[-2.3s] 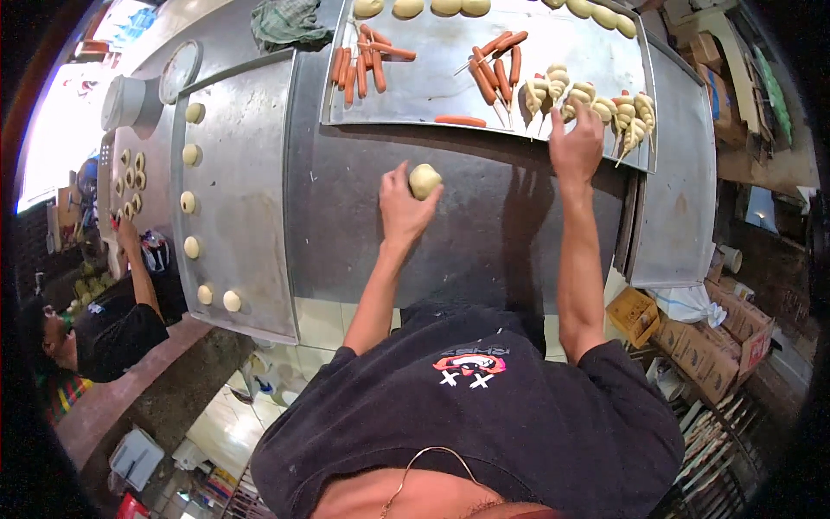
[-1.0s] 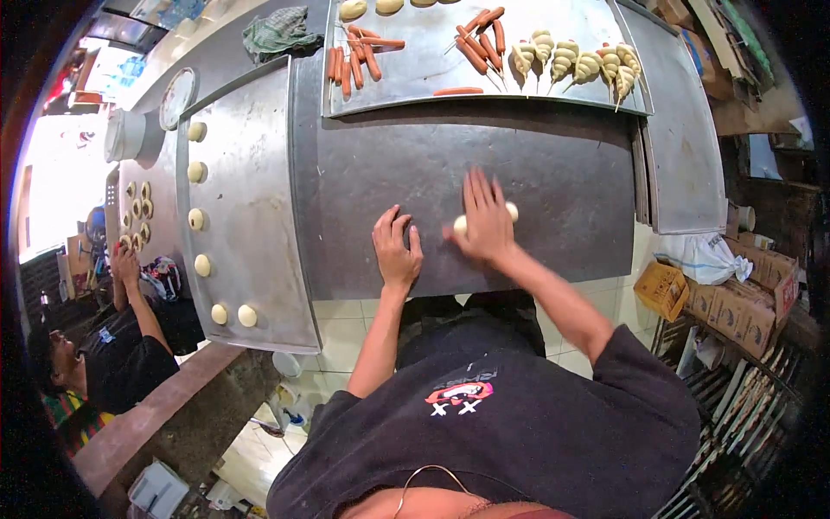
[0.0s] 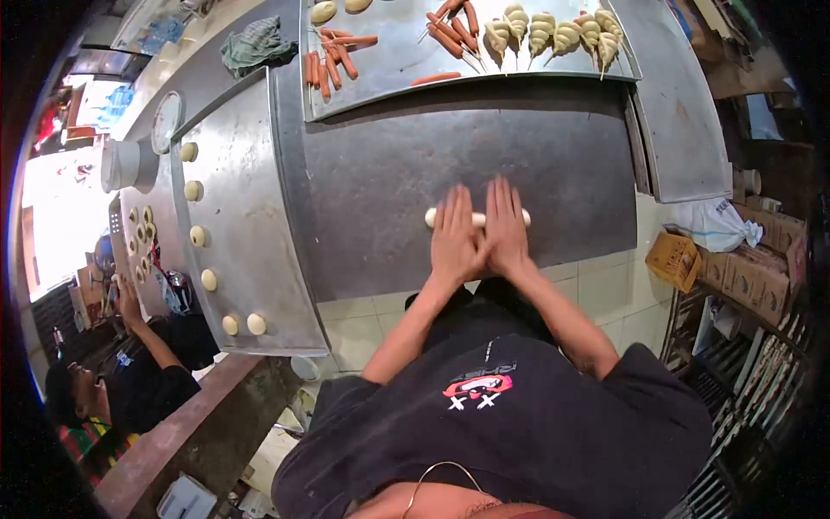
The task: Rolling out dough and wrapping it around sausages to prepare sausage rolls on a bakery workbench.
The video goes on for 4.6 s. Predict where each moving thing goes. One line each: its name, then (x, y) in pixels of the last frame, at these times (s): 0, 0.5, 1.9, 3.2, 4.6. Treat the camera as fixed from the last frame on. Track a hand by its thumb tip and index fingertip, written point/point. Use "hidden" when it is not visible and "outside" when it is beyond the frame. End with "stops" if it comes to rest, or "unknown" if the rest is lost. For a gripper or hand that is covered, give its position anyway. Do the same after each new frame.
pale dough piece: (477, 219) (473, 208) (470, 246) (462, 239) (484, 238)
skewered sausage: (437, 78) (437, 78) (437, 78) hidden (390, 200)
left hand: (486, 206)/(459, 173) (449, 213)/(431, 173) (411, 256)/(377, 227) (438, 84)/(447, 76) (393, 241)/(400, 232)
right hand: (466, 211)/(488, 172) (486, 208)/(517, 158) (530, 261)/(562, 219) (533, 234)/(551, 204) (406, 242)/(406, 234)

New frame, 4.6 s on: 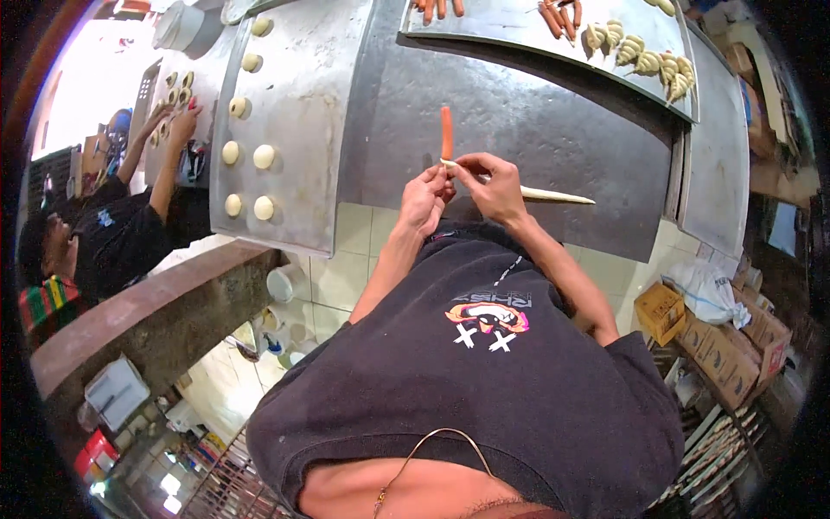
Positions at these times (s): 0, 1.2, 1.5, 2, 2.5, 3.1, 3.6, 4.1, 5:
pale dough piece: (525, 192) (552, 123) (549, 188) (524, 189) (524, 225) (498, 162) (503, 152) (517, 153) (562, 139)
skewered sausage: (446, 134) (521, 200) (487, 112) (519, 141) (543, 245) (512, 155) (516, 144) (527, 136) (568, 114)
left hand: (439, 167)/(447, 163) (499, 193)/(492, 195) (457, 133)/(464, 149) (478, 160)/(482, 179) (501, 213)/(495, 225) (465, 176)/(466, 189) (465, 169)/(470, 182) (497, 183)/(494, 197) (538, 189)/(544, 176)
right hand: (457, 166)/(459, 161) (571, 131)/(569, 132) (575, 213)/(584, 210) (545, 221)/(549, 215) (534, 207)/(534, 199) (530, 211)/(525, 202) (540, 191)/(536, 181) (589, 169)/(588, 164) (545, 180)/(549, 172)

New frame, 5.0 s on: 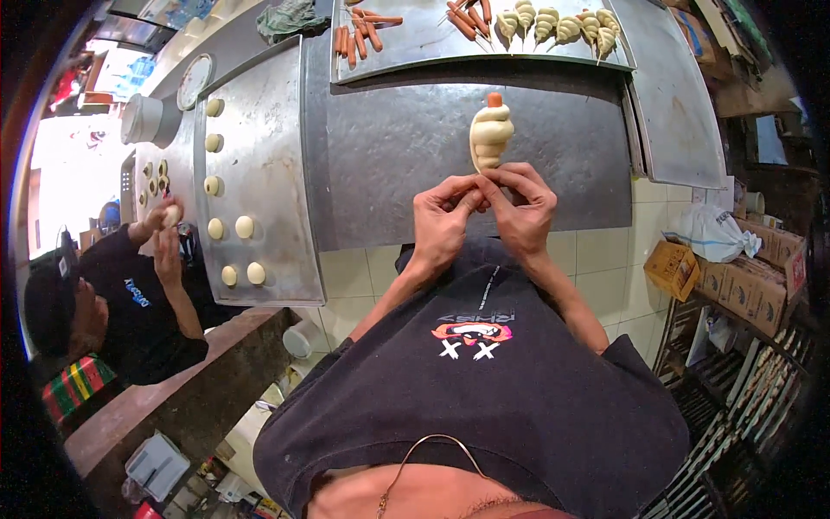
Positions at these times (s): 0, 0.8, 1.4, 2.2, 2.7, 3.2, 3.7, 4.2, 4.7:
pale dough piece: (490, 136) (535, 118) (528, 104) (562, 7) stops
skewered sausage: (493, 110) (531, 93) (526, 91) outside outside hidden hidden hidden hidden
pale dough piece: hidden outside outside outside (456, 59) (497, 187) (499, 130) (501, 142) (493, 179)
lumpy dough ball: hidden hidden outside outside (397, 37) (349, 130) (361, 130) stops
left hand: (480, 192)/(484, 178) (526, 177)/(527, 167) (529, 161)/(531, 156) (467, 119)/(468, 118) (459, 120)/(456, 118) (351, 136)/(350, 128) (404, 186)/(399, 179) (440, 148)/(432, 136) (502, 189)/(480, 150)
right hand: (483, 181)/(485, 173) (533, 158)/(550, 159) (526, 129)/(558, 135) outside outside (494, 198)/(494, 170) (460, 105)/(492, 68) (452, 119)/(477, 81) (487, 183)/(516, 152)

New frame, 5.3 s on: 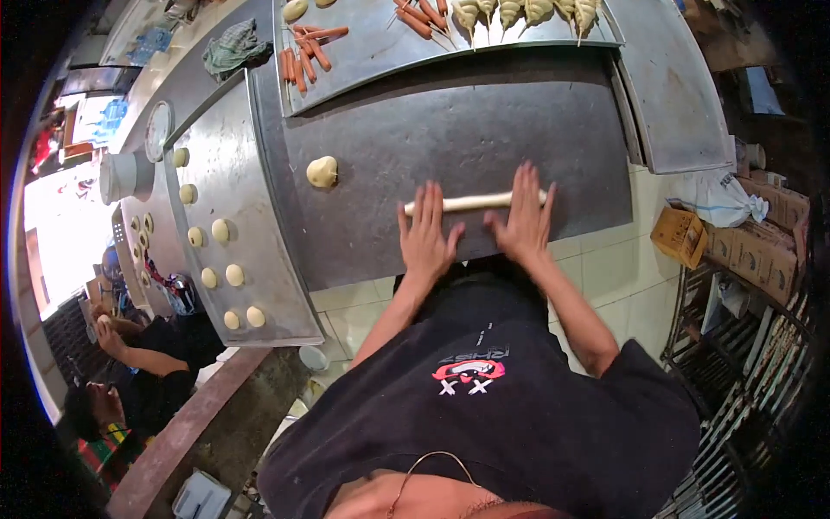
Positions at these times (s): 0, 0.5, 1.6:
pale dough piece: (475, 201) (468, 220) (465, 163)
left hand: (461, 221)/(432, 184) (431, 239)/(404, 206) (413, 184)/(387, 152)
right hand: (488, 205)/(529, 164) (504, 245)/(537, 195) (526, 156)/(554, 123)

